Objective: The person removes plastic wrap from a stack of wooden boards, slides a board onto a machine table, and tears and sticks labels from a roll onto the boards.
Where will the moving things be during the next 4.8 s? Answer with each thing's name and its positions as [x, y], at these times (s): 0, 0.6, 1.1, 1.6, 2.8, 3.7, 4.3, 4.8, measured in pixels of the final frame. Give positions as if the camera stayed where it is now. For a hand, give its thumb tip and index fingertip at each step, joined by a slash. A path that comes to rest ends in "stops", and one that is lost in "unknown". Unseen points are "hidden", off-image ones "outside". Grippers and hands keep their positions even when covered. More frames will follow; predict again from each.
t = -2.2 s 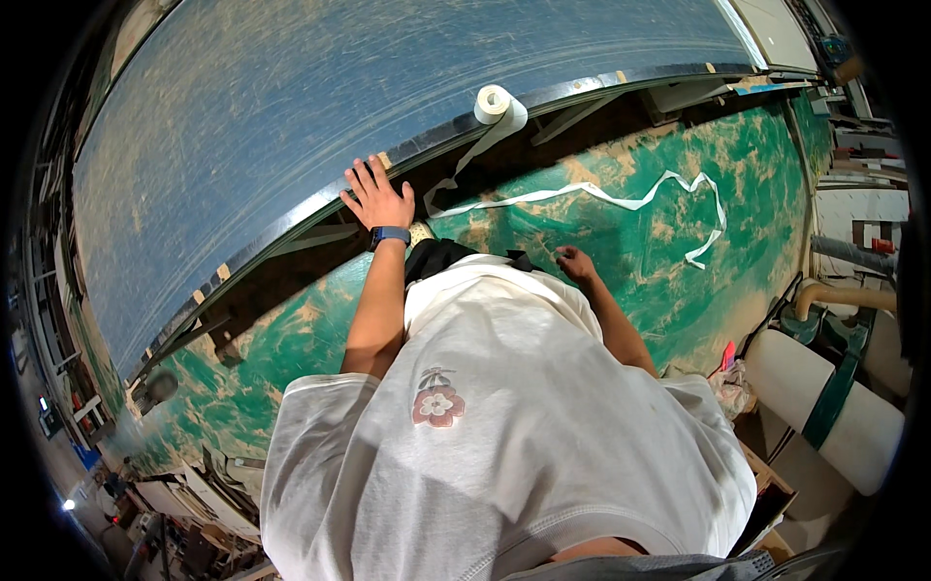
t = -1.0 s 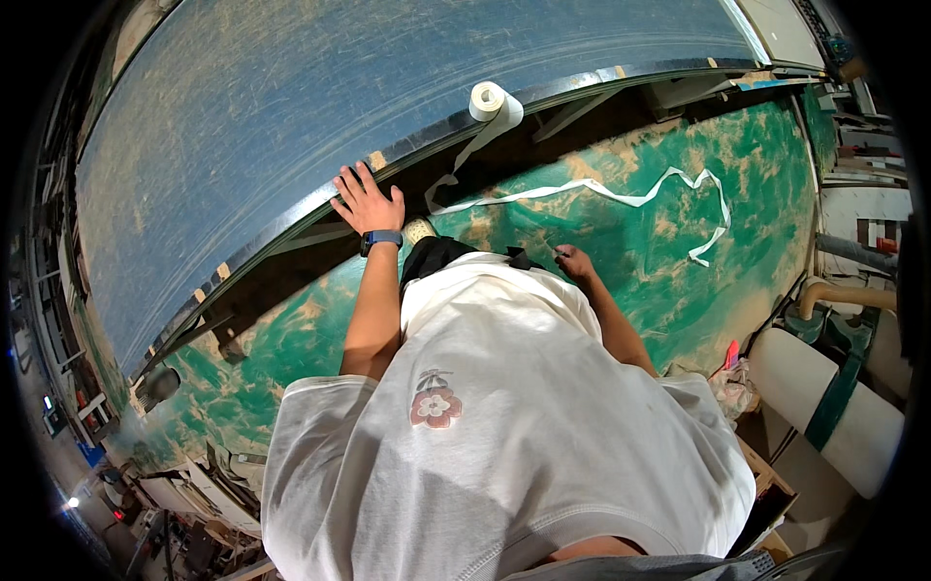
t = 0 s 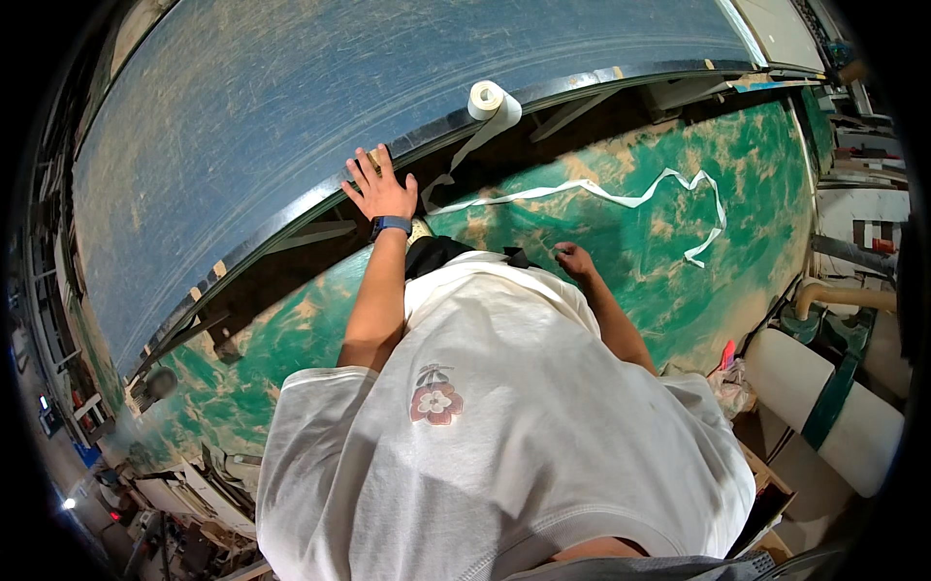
left hand: [409, 175]/[380, 145] [400, 179]/[363, 154] [438, 193]/[436, 193] [574, 130]/[563, 127] [645, 68]/[641, 54] [615, 161]/[603, 152] [678, 266]/[668, 268] [673, 332]/[670, 337]
right hand: [557, 256]/[556, 247] [554, 258]/[555, 248] [560, 266]/[559, 256] [593, 313]/[594, 305] [696, 162]/[694, 154] [731, 90]/[730, 88] [717, 103]/[714, 100] [627, 90]/[618, 85]

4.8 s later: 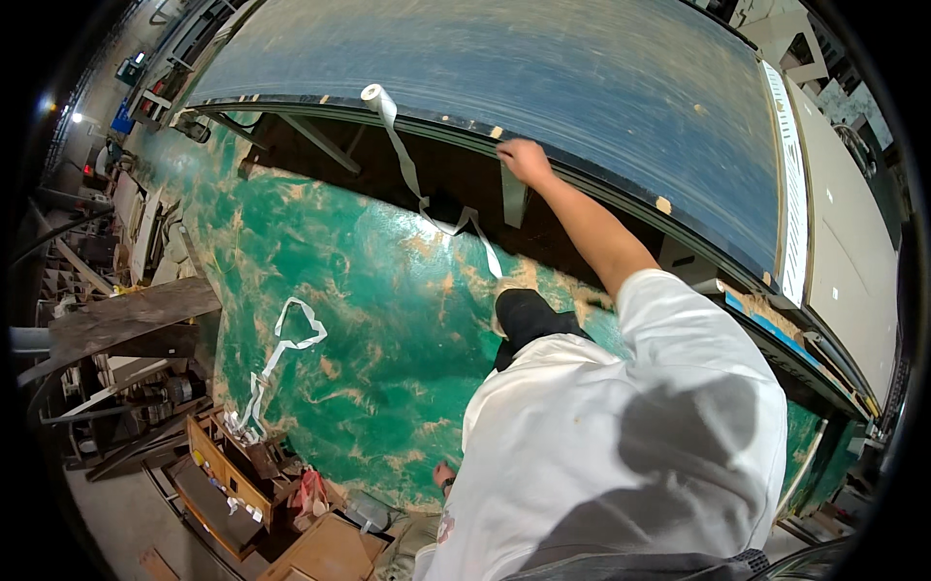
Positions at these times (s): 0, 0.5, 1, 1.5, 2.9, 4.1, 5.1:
left hand: [445, 458]/[443, 461] [410, 421]/[408, 423] [360, 352]/[358, 352] [385, 179]/[385, 172] [615, 126]/[618, 112] [437, 199]/[429, 180] [378, 266]/[377, 267]
right hand: [501, 155]/[501, 150] [453, 129]/[451, 121] [443, 151]/[451, 123] [499, 223]/[505, 220] [771, 220]/[770, 222] [501, 125]/[501, 123] [443, 155]/[453, 120]

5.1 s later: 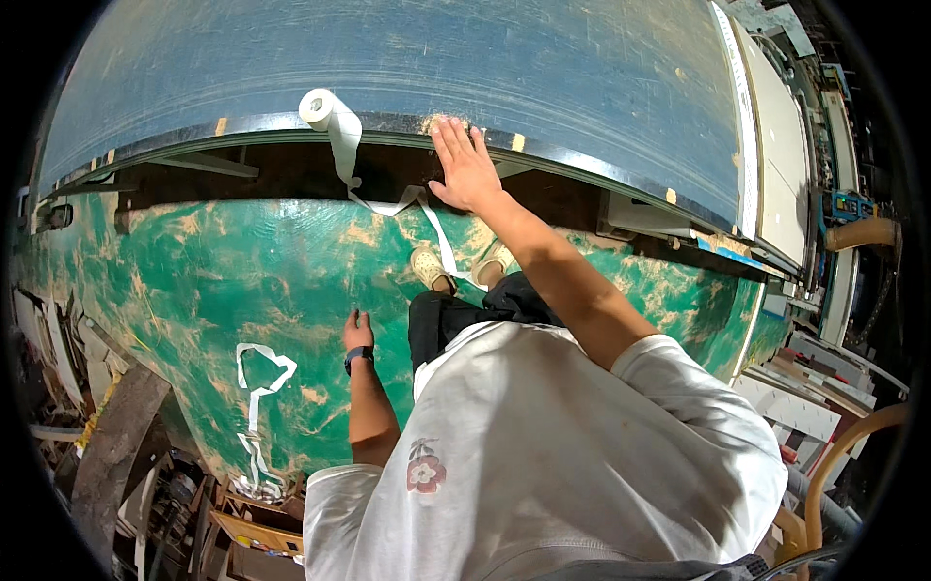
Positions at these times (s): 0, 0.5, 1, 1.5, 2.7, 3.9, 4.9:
left hand: [362, 312]/[354, 309] [419, 155]/[406, 122] [420, 157]/[425, 116] [423, 155]/[434, 118] [424, 157]/[437, 119] [425, 163]/[415, 115] [423, 196]/[403, 163]
right hand: [431, 179]/[435, 129] [463, 177]/[483, 130] [451, 170]/[461, 121] [447, 166]/[448, 121] [452, 169]/[454, 121] [453, 175]/[470, 124] [523, 243]/[526, 248]

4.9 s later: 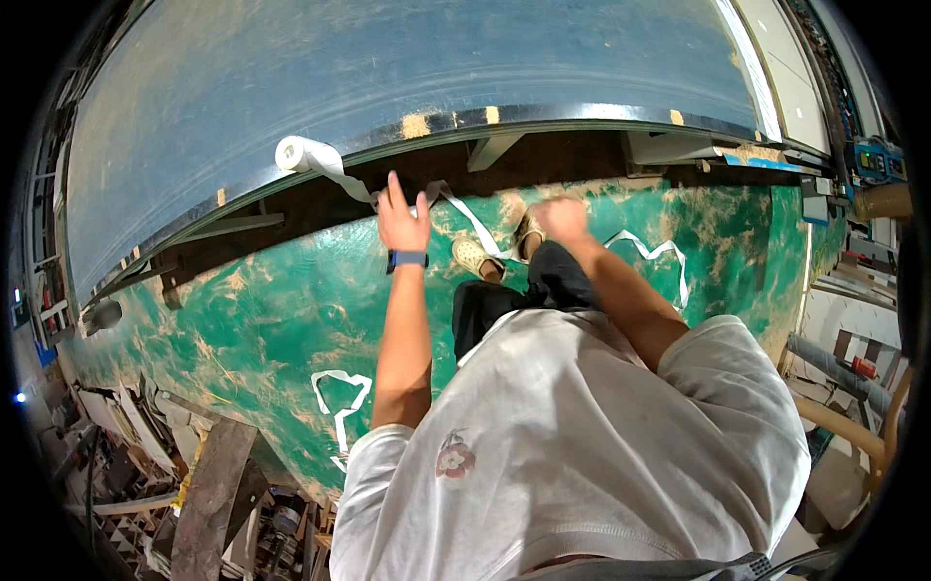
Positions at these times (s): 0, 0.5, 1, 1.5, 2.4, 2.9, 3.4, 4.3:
left hand: [418, 199]/[388, 176] [439, 142]/[410, 115] [418, 318]/[410, 302] [389, 204]/[355, 170] [418, 180]/[396, 132] [415, 178]/[393, 131] [411, 175]/[392, 127] [383, 262]/[379, 256]
right hand: [536, 210]/[542, 215] [620, 283]/[630, 264] [596, 267]/[595, 265] [453, 196]/[460, 152] [436, 178]/[433, 125] [437, 175]/[430, 123] [436, 170]/[431, 121] [569, 331]/[572, 336]

